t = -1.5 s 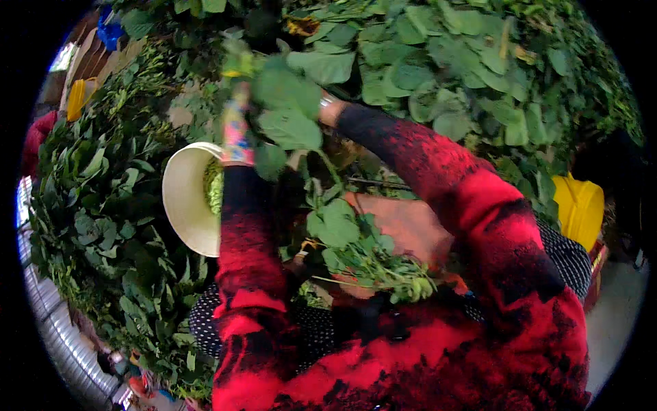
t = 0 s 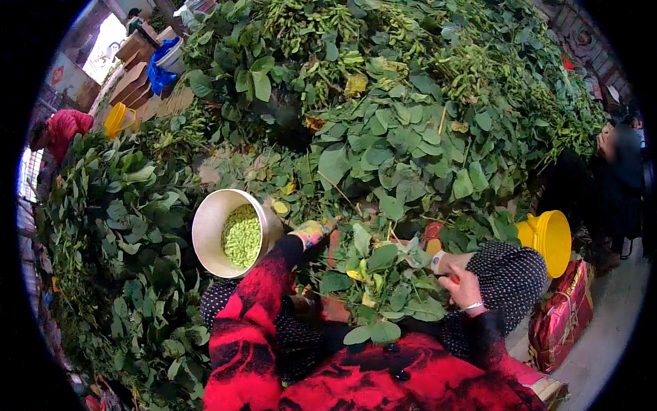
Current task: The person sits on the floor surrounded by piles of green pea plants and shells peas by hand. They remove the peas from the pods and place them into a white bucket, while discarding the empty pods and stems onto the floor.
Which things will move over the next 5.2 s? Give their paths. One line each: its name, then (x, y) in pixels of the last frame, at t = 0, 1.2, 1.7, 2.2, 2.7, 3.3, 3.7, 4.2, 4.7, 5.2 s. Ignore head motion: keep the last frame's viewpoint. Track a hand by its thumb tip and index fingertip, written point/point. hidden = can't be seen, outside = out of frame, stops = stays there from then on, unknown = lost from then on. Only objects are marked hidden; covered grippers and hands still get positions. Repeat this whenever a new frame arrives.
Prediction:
tied bundle of leafy bean plants: (328, 41) (328, 41) (328, 41) (328, 41) (328, 41) (328, 41) (328, 41) (328, 41) (337, 0) outside
heap of loose leaves and stems: (385, 283) (365, 219) (368, 208) (361, 201) (372, 209) (377, 219) stops
left hand: (332, 227)/(326, 229) (338, 223)/(331, 224) (314, 216)/(307, 216) (331, 231)/(323, 231) (344, 236)/(338, 235) (318, 224)/(313, 221) (300, 139)/(290, 135) (293, 15)/(266, 11) (295, 8)/(277, 7) (296, 25)/(285, 22)
right hand: (439, 280)/(444, 265) (397, 191)/(401, 196) (423, 189)/(427, 183) (409, 216)/(410, 215) (423, 223)/(419, 217) (447, 211)/(450, 202) (510, 174)/(503, 165) (471, 203)/(464, 194) (490, 185)/(480, 176) (490, 176)/(483, 169)

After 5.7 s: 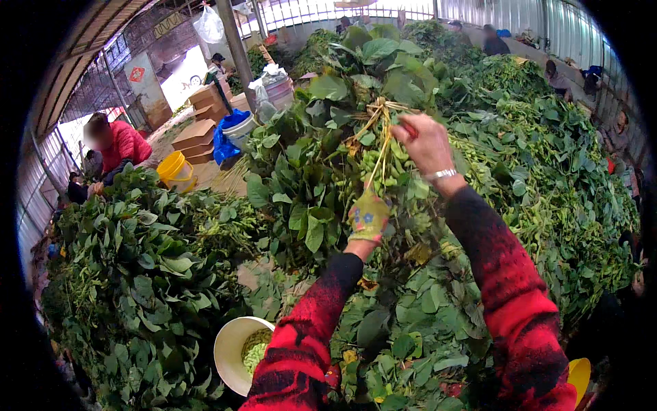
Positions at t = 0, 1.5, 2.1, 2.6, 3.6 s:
tied bundle of leafy bean plants: (385, 139) (473, 177) (450, 251) (449, 279) (501, 319)
dry straw tie: (382, 123) hidden (508, 228) (463, 303) (470, 324)
left hand: (382, 205)/(378, 177) (392, 253)/(388, 241) (446, 245)/(446, 230) (414, 351)/(410, 343) (448, 248)/(462, 223)
right hand: (402, 132)/(410, 124) (525, 288)/(525, 273) (539, 184)/(532, 187) (480, 286)/(472, 275) (465, 346)/(471, 337)

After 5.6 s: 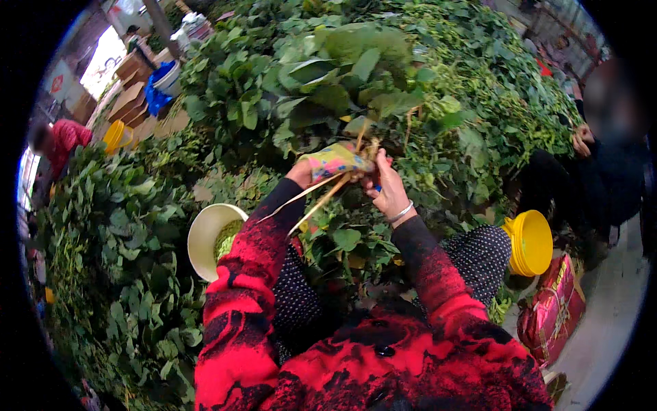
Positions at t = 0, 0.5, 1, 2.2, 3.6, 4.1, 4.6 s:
tied bundle of leafy bean plants: (375, 103) (368, 102) (376, 96) (373, 89) (355, 93) (345, 89) (357, 98)
dry straw tie: (359, 162) (362, 160) (392, 163) (393, 136) (332, 130) (377, 74) (395, 59)
left hand: (337, 153)/(349, 149) (372, 182)/(350, 171) (362, 148)/(352, 150) (369, 128)/(366, 114) (308, 134)/(315, 132) (311, 184)/(313, 181) (371, 144)/(389, 125)
right hand: (381, 151)/(367, 160) (376, 145)/(368, 152) (394, 168)/(394, 161) (406, 204)/(389, 190) (372, 102)/(370, 95) (380, 83)/(380, 83) (376, 73)/(376, 81)

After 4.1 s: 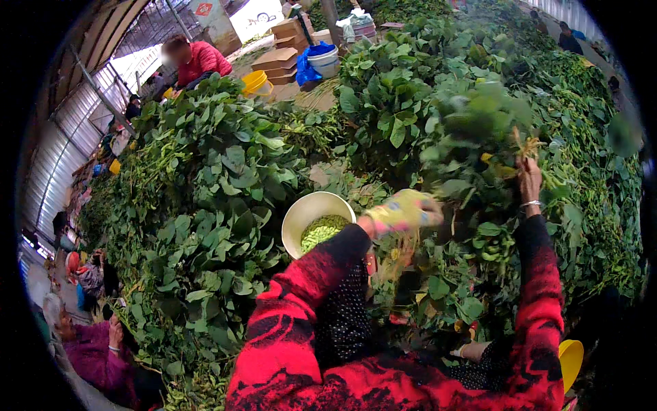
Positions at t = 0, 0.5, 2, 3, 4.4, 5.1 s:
tied bundle of leafy bean plants: (488, 149) (497, 163) (467, 215) stops
dry straw tie: (524, 152) (544, 147) hidden (465, 224) (332, 68) hidden
left hand: (437, 223)/(439, 221) (496, 215)/(517, 206) (458, 211)/(453, 190) (383, 121)/(407, 119) (277, 212)/(284, 205) (412, 228)/(416, 229)

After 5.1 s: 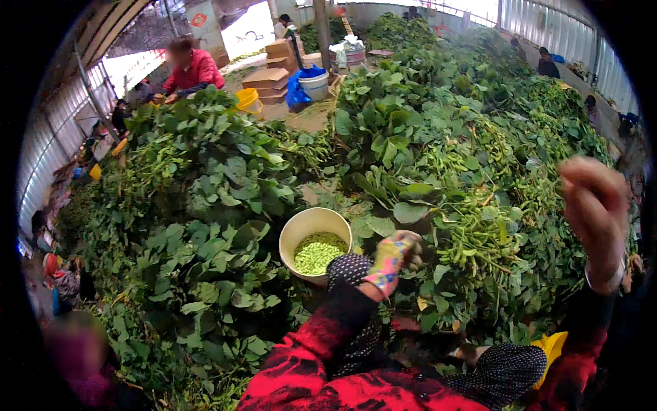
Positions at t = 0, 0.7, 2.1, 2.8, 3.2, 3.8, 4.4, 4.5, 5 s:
tied bundle of leafy bean plants: (452, 226) (452, 226) (453, 239) (460, 229) (476, 245) (476, 245) (463, 256) (459, 252) (503, 239)
handful of leafy bean sprigs: hidden hidden (431, 320) (463, 318) (476, 299) (547, 304) (479, 233) hidden hidden
bean stalk with green pods: hidden hidden hidden hidden hidden hidden hidden (466, 247) (477, 271)
left hand: (411, 238)/(413, 239) (408, 294)/(412, 295) (449, 284)/(447, 276) (461, 272)/(460, 254) (439, 317)/(457, 282) (544, 273)/(555, 257) (440, 206)/(456, 174) (424, 239)/(437, 205) (467, 315)/(468, 319)
right hand: (561, 182)/(544, 172) (618, 303)/(613, 291) (436, 321)/(442, 324) (467, 337)/(471, 339) (485, 303)/(490, 306) unknown

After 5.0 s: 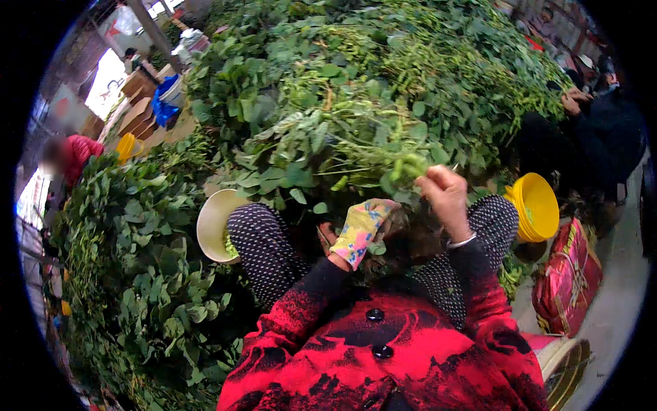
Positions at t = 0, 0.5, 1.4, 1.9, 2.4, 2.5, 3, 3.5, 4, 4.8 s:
bean stalk with green pods: (375, 159) (385, 190) (385, 164) (387, 159) (384, 151) (390, 146) (361, 133) (353, 134) (344, 118) (343, 142)
left hand: (390, 208)/(396, 211) (405, 207)/(406, 208) (398, 174)/(398, 188) (400, 172)/(399, 180) (407, 164)/(405, 173) (414, 168)/(408, 169) (362, 148)/(368, 146) (347, 152)/(355, 143) (331, 143)/(339, 132) (348, 180)/(355, 160)
right hand: (421, 182)/(426, 183) (404, 226)/(404, 219) (418, 199)/(408, 189) (415, 201)/(408, 189) (415, 189)/(407, 188) (417, 184)/(410, 186) (412, 162)/(406, 150) (392, 145)/(391, 141) (377, 144)/(374, 149) (370, 145)/(375, 150)

